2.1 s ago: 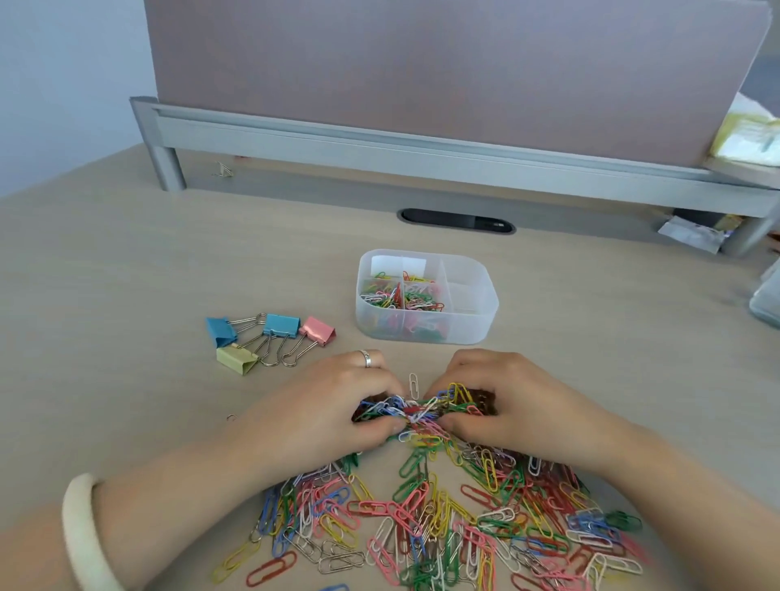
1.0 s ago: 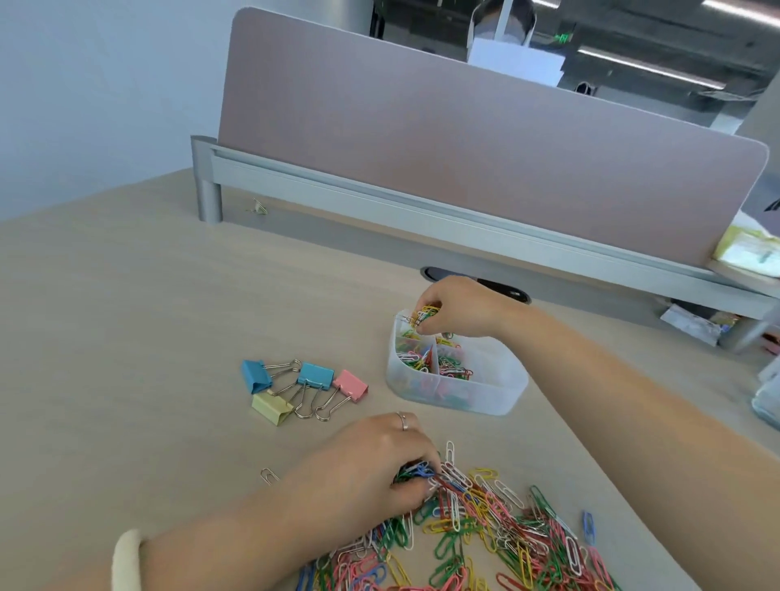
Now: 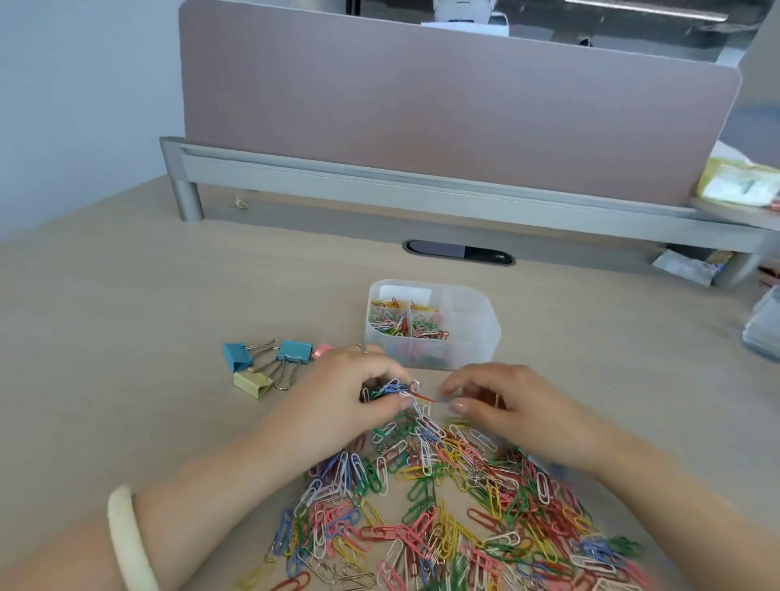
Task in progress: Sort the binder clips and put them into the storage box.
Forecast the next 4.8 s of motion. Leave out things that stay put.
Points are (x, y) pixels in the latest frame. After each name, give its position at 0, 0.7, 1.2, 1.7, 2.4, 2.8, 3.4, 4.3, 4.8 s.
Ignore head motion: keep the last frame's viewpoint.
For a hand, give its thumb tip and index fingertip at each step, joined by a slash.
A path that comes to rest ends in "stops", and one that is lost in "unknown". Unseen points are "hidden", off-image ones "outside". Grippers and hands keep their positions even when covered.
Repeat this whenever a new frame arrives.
pile of colored paper clips: (439, 512) (439, 512) (439, 512) (439, 512) (453, 515) (446, 513) (433, 530) (432, 485) (428, 494)
bunch of colored paper clips: (390, 391) (429, 298) (430, 308) hidden hidden hidden hidden hidden hidden
left hand: (416, 400)/(422, 389) (430, 299)/(425, 297) (437, 280)/(441, 288) (298, 386)/(318, 383) (353, 559)/(370, 426) (397, 539)/(406, 386) outside/(374, 449) (417, 460)/(422, 413) (404, 434)/(417, 421)
right hand: (447, 404)/(436, 398) (442, 413)/(427, 393) (453, 409)/(425, 395) (444, 419)/(414, 389) (458, 416)/(418, 381) (576, 556)/(512, 413) outside/(481, 449) (431, 461)/(412, 415) (445, 442)/(430, 425)

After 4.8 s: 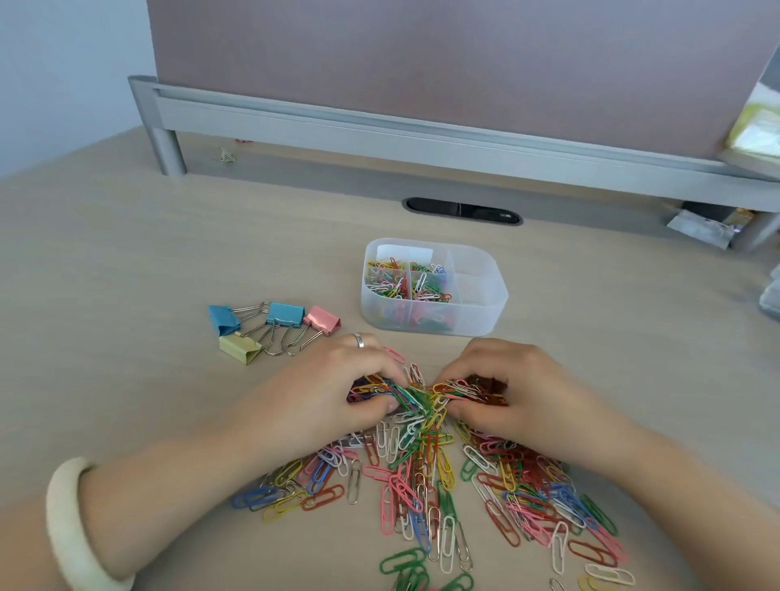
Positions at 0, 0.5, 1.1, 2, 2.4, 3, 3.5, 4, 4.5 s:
bunch of colored paper clips: (469, 391) (466, 303) (426, 271) (412, 242) (418, 276) hidden hidden hidden hidden
bunch of colored paper clips: (372, 390) (371, 386) (369, 382) (369, 386) (366, 380) (413, 223) (417, 267) hidden hidden
left hand: (402, 401)/(416, 388) (402, 388)/(419, 377) (400, 383)/(416, 374) (400, 387)/(417, 376) (398, 384)/(413, 373) (418, 228)/(428, 229) (431, 245)/(437, 239) (398, 414)/(407, 338) outside/(362, 398)
right hand: (446, 410)/(430, 391) (437, 321)/(432, 311) (415, 287)/(418, 264) (400, 230)/(400, 221) (409, 239)/(403, 239) (439, 388)/(431, 386) (442, 392)/(434, 388) (437, 371)/(408, 341) (472, 540)/(449, 392)

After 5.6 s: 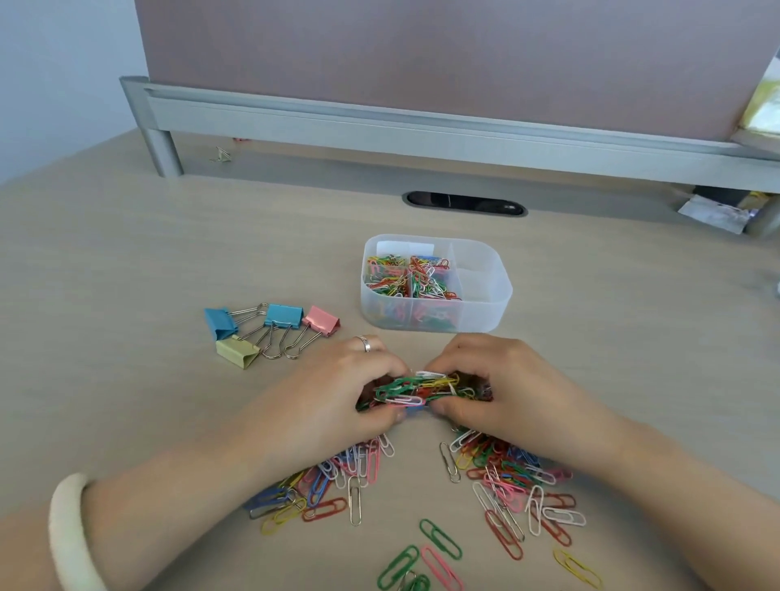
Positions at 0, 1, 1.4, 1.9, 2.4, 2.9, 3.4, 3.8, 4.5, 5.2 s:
pile of colored paper clips: (420, 451) (414, 441) (414, 441) (414, 441) (414, 441) (414, 441) (414, 441) (414, 441) (415, 441) (429, 422)
bunch of colored paper clips: (448, 386) (428, 235) (416, 255) (422, 279) hidden hidden hidden hidden hidden hidden
bunch of colored paper clips: (392, 391) (381, 378) (380, 378) (380, 379) (374, 338) (394, 251) (394, 278) (401, 284) hidden hidden
left hand: (416, 409)/(422, 387) (399, 382)/(406, 368) (399, 378)/(412, 363) (400, 382)/(410, 365) (390, 352)/(402, 346) (401, 259)/(401, 248) (387, 283)/(398, 268) (393, 281)/(403, 275) (369, 479)/(388, 400) (428, 431)/(419, 398)
right hand: (425, 403)/(412, 382) (419, 255)/(419, 257) (419, 256)/(408, 245) (423, 283)/(417, 281) (458, 298)/(444, 303) (452, 386)/(442, 389) (452, 387)/(444, 392) (474, 363)/(459, 360) (486, 486)/(455, 402) (438, 427)/(423, 389)

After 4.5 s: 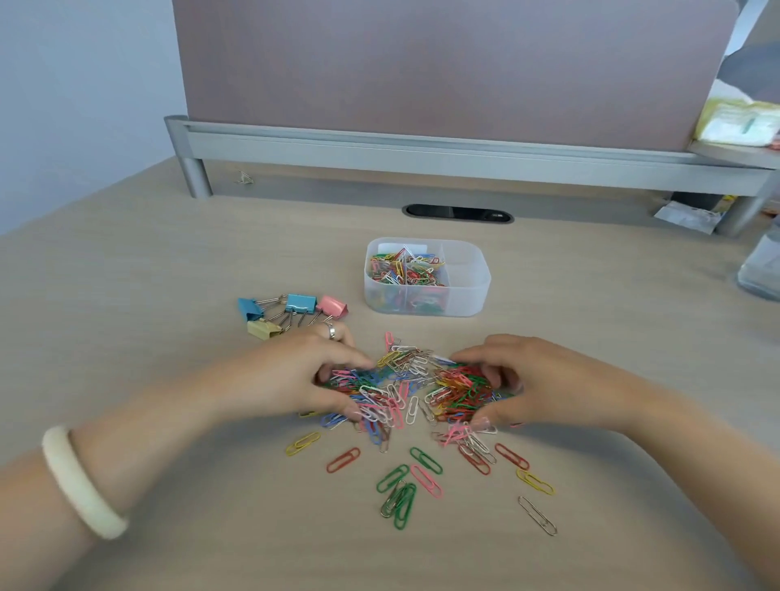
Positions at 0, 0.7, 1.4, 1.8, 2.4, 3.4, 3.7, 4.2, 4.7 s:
pile of colored paper clips: (408, 396) (419, 381) (418, 393) (415, 386) stops
bunch of colored paper clips: hidden (448, 367) (456, 364) (460, 339) (420, 229) (416, 254) hidden hidden hidden
bunch of colored paper clips: hidden (388, 371) (382, 365) (382, 358) (379, 356) (380, 338) (386, 304) (395, 239) (393, 260)
left hand: (370, 418)/(387, 365) (418, 385)/(412, 362) (406, 372)/(400, 369) (405, 362)/(407, 363) (405, 356)/(409, 350) (395, 340)/(399, 334) (398, 304)/(402, 306) (396, 234)/(394, 239) (389, 250)/(385, 260)
right hand: (464, 424)/(441, 363) (427, 382)/(415, 356) (442, 379)/(437, 371) (446, 359)/(447, 353) (415, 241)/(434, 243) (441, 260)/(426, 264) (432, 341)/(415, 321) (427, 344)/(400, 322) (427, 339)/(400, 326)

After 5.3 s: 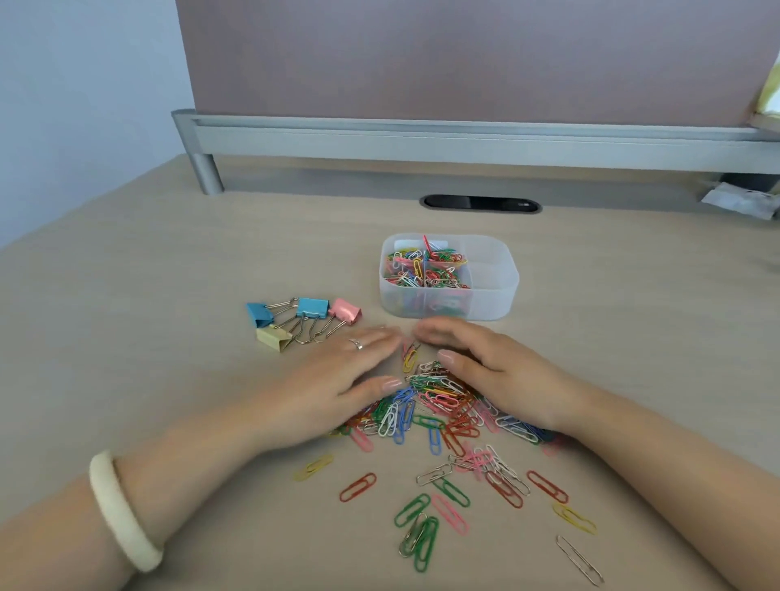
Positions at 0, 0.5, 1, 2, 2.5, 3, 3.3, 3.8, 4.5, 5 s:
pile of colored paper clips: (433, 408) (429, 424) (446, 425) (448, 420) (443, 403) (437, 378) (433, 389) (421, 402) stops
bunch of colored paper clips: hidden hidden hidden hidden hidden (472, 382) (478, 383) (489, 374) (438, 236) (436, 251)
bunch of colored paper clips: hidden hidden hidden hidden hidden (407, 377) (402, 377) (394, 357) stops
left hand: (405, 382)/(415, 330) (376, 459)/(404, 355) (455, 500)/(433, 355) (384, 523)/(389, 353) (427, 465)/(433, 338) (438, 394)/(440, 365) (427, 386)/(426, 378) (417, 368)/(407, 363) (424, 358)/(422, 344) (422, 365)/(422, 352)
right hand: (436, 355)/(413, 325) (506, 429)/(475, 338) (467, 473)/(455, 346) (504, 530)/(488, 350) (470, 462)/(449, 339) (445, 392)/(429, 367) (450, 390)/(440, 380) (462, 387)/(459, 383) (424, 243)/(444, 250) (426, 250)/(417, 245)

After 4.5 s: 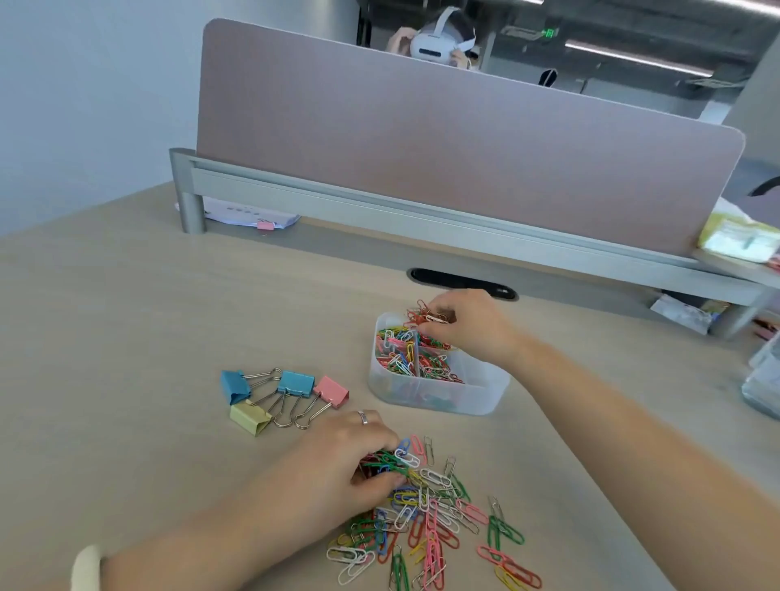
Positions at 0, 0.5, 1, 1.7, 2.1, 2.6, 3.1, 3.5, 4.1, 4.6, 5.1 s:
bunch of colored paper clips: (429, 317) (425, 332) (431, 329) (431, 338) stops
bunch of colored paper clips: (388, 462) (386, 463) (386, 464) (386, 463) (386, 462) (379, 409) (406, 314) (406, 327) (404, 334) stops
left hand: (422, 465)/(417, 444) (419, 473)/(416, 453) (416, 474)/(414, 456) (419, 477)/(412, 457) (416, 476)/(403, 456) (406, 424)/(394, 429) (398, 324)/(385, 325) (403, 333)/(394, 322) (397, 325)/(410, 325) (396, 344)/(411, 338) outside/(397, 454)
right hand: (418, 327)/(437, 336) (420, 333)/(410, 326) (430, 328)/(426, 318) (437, 322)/(413, 309) (446, 325)/(426, 312) (444, 469)/(417, 442) (438, 474)/(411, 436) (438, 477)/(411, 440) (441, 480)/(411, 440) (456, 464)/(432, 446) outside/(457, 454)

